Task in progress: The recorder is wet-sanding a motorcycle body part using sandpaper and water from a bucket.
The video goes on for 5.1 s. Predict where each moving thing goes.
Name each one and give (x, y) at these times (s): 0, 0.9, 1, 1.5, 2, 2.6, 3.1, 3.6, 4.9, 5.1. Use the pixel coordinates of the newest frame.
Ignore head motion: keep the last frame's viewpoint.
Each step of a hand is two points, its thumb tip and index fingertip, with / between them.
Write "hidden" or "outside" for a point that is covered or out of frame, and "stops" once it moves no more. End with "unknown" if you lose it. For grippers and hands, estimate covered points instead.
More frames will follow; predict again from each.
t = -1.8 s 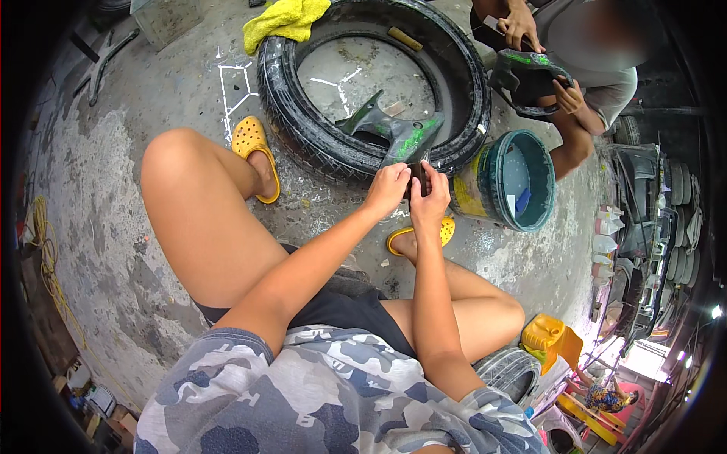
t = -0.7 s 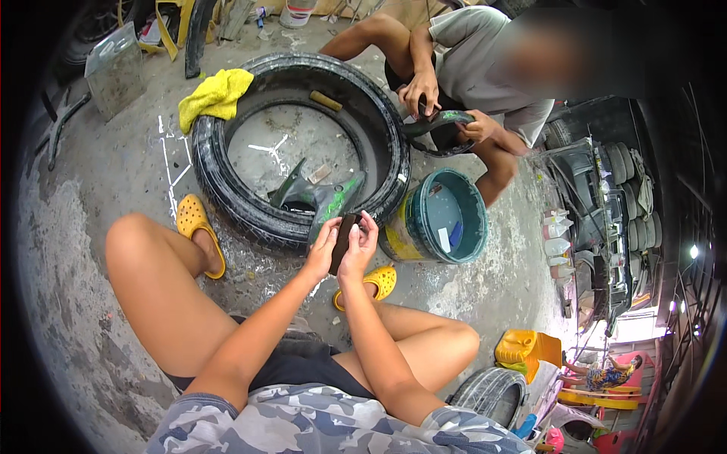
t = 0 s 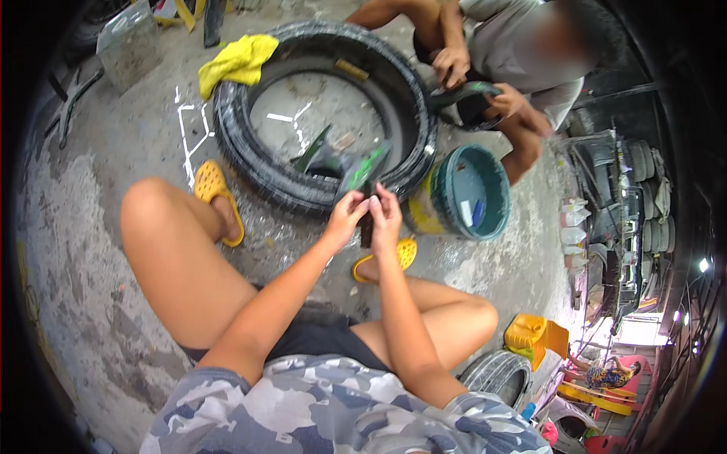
black and green motorcycle fairing: (351, 167) (351, 184) (353, 182) (356, 188) (359, 193) (361, 190) (365, 190) (362, 192) (360, 192) (366, 190)
black sandpaper block: (367, 220) (376, 203) (375, 200) (385, 189) (382, 203) (383, 205) (395, 180) (386, 192) (382, 227) (397, 178)
left hand: (367, 201)/(367, 202) (361, 137)/(357, 141) (370, 149)/(356, 143) (378, 168)/(360, 161) (381, 170)/(361, 164) (382, 168)/(362, 162) (384, 165)/(365, 162) (382, 168)/(363, 165) (379, 167)/(360, 165) (386, 166)/(366, 164)
right hand: (373, 198)/(376, 184) (367, 202)/(381, 185) (365, 199)/(380, 184) (382, 181)/(393, 169) (378, 197)/(390, 183) (378, 200)/(389, 185) (391, 172)/(401, 162) (383, 192)/(392, 176) (377, 225)/(385, 204) (393, 172)/(400, 160)

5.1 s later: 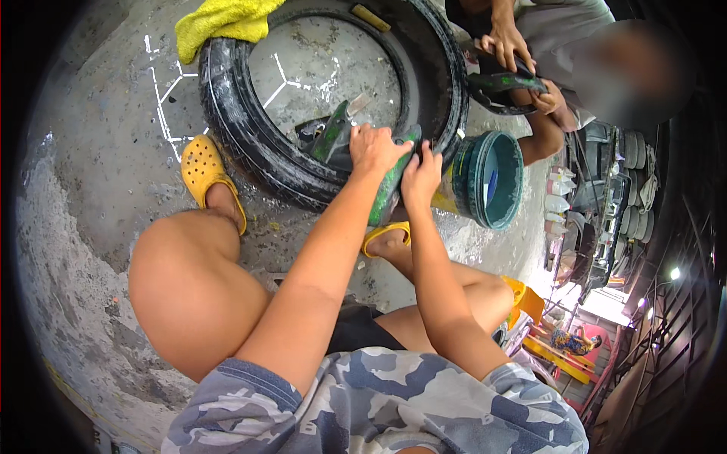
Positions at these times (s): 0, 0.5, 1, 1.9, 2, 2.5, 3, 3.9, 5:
black and green motorcycle fairing: (386, 173) (380, 176) (371, 182) (373, 174) (374, 172) (371, 175) (381, 174) stops
black sandpaper block: (421, 162) (409, 185) (391, 212) (395, 204) (407, 178) (405, 179) (401, 204) (405, 201) (395, 227)
left hand: (411, 148)/(386, 139) (403, 149)/(378, 142) (397, 152)/(371, 145) (399, 146)/(372, 138) (403, 142)/(375, 134) (399, 147)/(372, 140) (405, 142)/(377, 135) (404, 146)/(378, 141) (404, 147)/(377, 142)
right hand: (418, 156)/(427, 142) (404, 179)/(415, 164) (386, 212)/(397, 197) (390, 196)/(404, 180) (404, 169)/(414, 155) (401, 170)/(412, 156) (396, 197)/(407, 182) (399, 197)/(409, 182) (390, 224)/(402, 207)

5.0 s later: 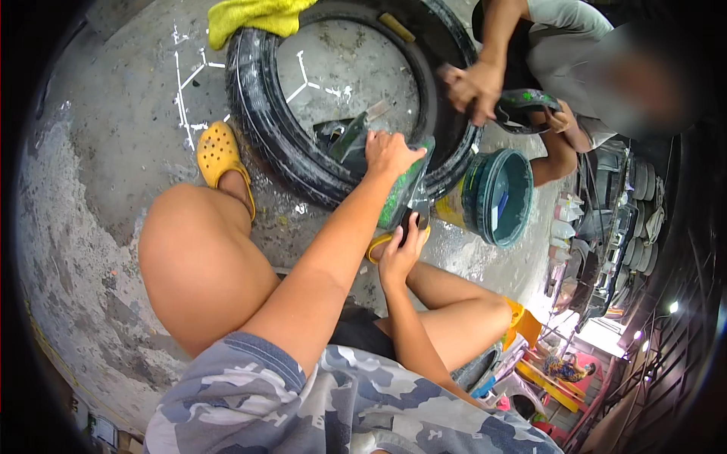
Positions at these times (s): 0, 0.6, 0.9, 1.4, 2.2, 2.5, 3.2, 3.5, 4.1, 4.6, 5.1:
black and green motorcycle fairing: (398, 178) (405, 173) (406, 177) (410, 175) (410, 173) (408, 175) (404, 177) (402, 176) (391, 176) (385, 170) (380, 161)
black sandpaper block: (407, 230) (437, 175) (420, 214) (439, 183) (439, 186) (438, 191) (428, 197) (421, 205) (417, 200) (401, 208) (409, 192)
left hand: (424, 151)/(397, 143) (430, 145)/(403, 139) (430, 149)/(403, 141) (434, 146)/(406, 140) (432, 147)/(406, 140) (430, 146)/(403, 140) (429, 147)/(403, 140) (427, 146)/(402, 139) (422, 146)/(396, 137) (416, 142)/(390, 131) (409, 137)/(379, 125)
right hand: (402, 227)/(415, 211) (432, 169)/(444, 155) (416, 207)/(427, 192) (433, 176)/(444, 161) (432, 180)/(441, 163) (431, 186)/(439, 168) (423, 190)/(433, 173) (414, 200)/(427, 184) (413, 191)/(426, 176) (395, 206)/(408, 193) (403, 184)/(420, 167)

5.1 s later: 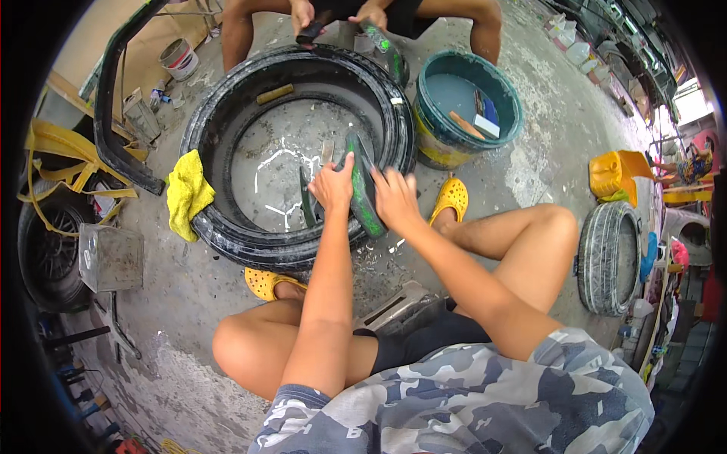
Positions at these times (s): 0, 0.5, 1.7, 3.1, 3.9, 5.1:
black sandpaper block: (389, 190) (379, 172) (394, 206) (467, 101) (434, 102) (456, 125)
left hand: (351, 155)/(333, 168) (350, 154)/(331, 169) (347, 156)/(329, 171) (367, 168)/(329, 155) (365, 187)/(335, 155) (383, 261)/(378, 224)
right hand: (379, 189)/(375, 166) (370, 173)/(366, 153) (387, 214)/(380, 190) (460, 91)/(460, 82) (428, 106)/(407, 101) (445, 128)/(438, 119)

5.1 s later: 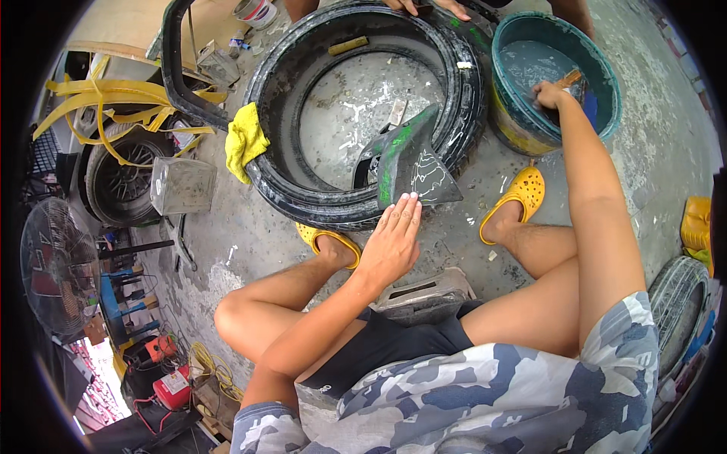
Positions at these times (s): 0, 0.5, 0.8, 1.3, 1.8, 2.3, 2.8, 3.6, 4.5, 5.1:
black and green motorcycle fairing: (406, 159) (401, 160) (398, 162) (396, 155) (399, 158) (412, 157) (420, 161) stops
black sandpaper block: (548, 104) (480, 93) (416, 161) (431, 143) (424, 149) (440, 192) (449, 204) (441, 169) (443, 206) (436, 207)
left hand: (416, 243)/(418, 203) (406, 204)/(404, 183) (401, 207)/(405, 194) (406, 223)/(417, 196) (396, 136)/(371, 115) (413, 127)/(390, 123) (423, 130)/(398, 124) (427, 124)/(400, 120) (427, 125)/(403, 122) (423, 131)/(400, 126)
right hand: (534, 105)/(529, 93) (466, 94)/(448, 86) (417, 160)/(407, 154) (428, 154)/(425, 139) (422, 157)/(422, 139) (433, 196)/(430, 174) (446, 211)/(438, 191) (436, 171)/(430, 150) (435, 214)/(436, 192) (430, 215)/(432, 195)

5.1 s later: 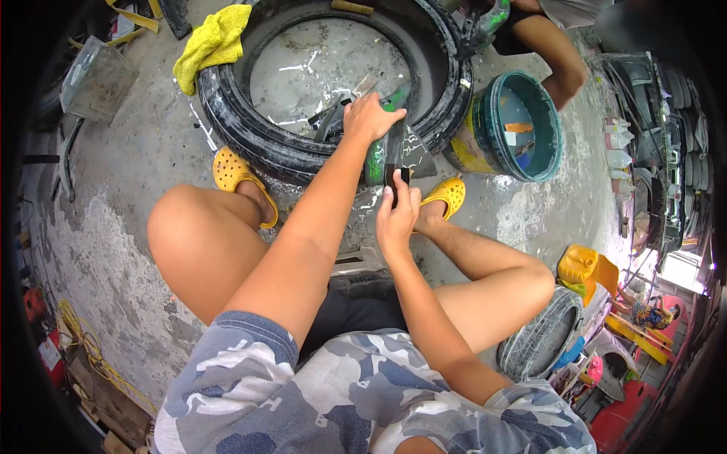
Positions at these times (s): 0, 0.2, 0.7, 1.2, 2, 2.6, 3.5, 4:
black and green motorcycle fairing: (385, 138) (383, 134) (386, 139) (386, 141) (385, 143) (386, 136) (401, 110) (412, 119)
black sandpaper block: (396, 184) (410, 145) (400, 190) (417, 166) (420, 188) (418, 174) (443, 148) (437, 155)
right hand: (387, 190)/(396, 172) (399, 154)/(406, 135) (389, 192)/(398, 175) (405, 169)/(417, 153) (414, 181)/(428, 168) (413, 170)/(427, 151) (443, 138)/(454, 123) (419, 147)/(442, 136)

